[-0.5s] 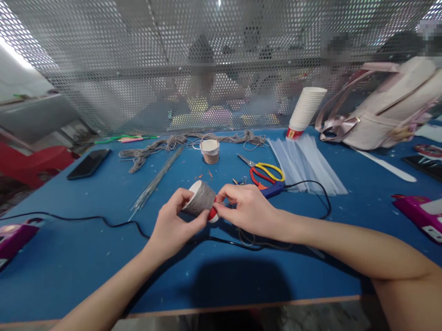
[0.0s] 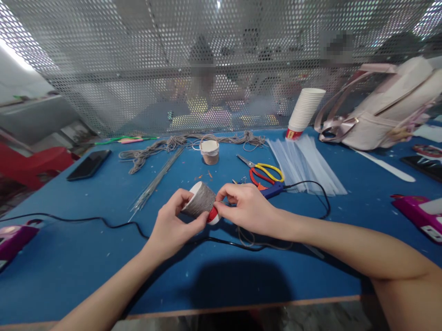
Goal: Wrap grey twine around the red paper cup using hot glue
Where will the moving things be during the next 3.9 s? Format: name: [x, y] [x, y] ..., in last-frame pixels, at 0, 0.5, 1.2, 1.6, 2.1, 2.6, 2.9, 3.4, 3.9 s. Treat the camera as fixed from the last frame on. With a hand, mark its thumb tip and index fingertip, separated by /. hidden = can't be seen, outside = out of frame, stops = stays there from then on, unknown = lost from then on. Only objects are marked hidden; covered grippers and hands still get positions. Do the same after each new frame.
red paper cup partly wrapped in grey twine: [202, 202] [203, 203] [204, 203] [205, 203] [203, 202] [208, 197] [210, 188] [205, 177] [194, 174]
grey twine strand: [244, 240] [244, 240] [245, 240] [245, 241] [245, 239] [247, 245] [246, 242] [245, 241] [219, 224]
left hand: [205, 212]/[198, 207] [203, 212]/[196, 207] [203, 215]/[194, 209] [203, 216]/[194, 210] [200, 214]/[190, 209] [194, 212]/[197, 201] [205, 204]/[203, 186] [204, 190]/[198, 174] [196, 189]/[188, 175]
right hand: [217, 205]/[218, 208] [217, 202]/[219, 206] [221, 201]/[221, 205] [222, 201]/[223, 205] [217, 193]/[218, 188] [209, 218]/[207, 177] [212, 205]/[210, 169] [212, 201]/[216, 167] [210, 225]/[206, 220]

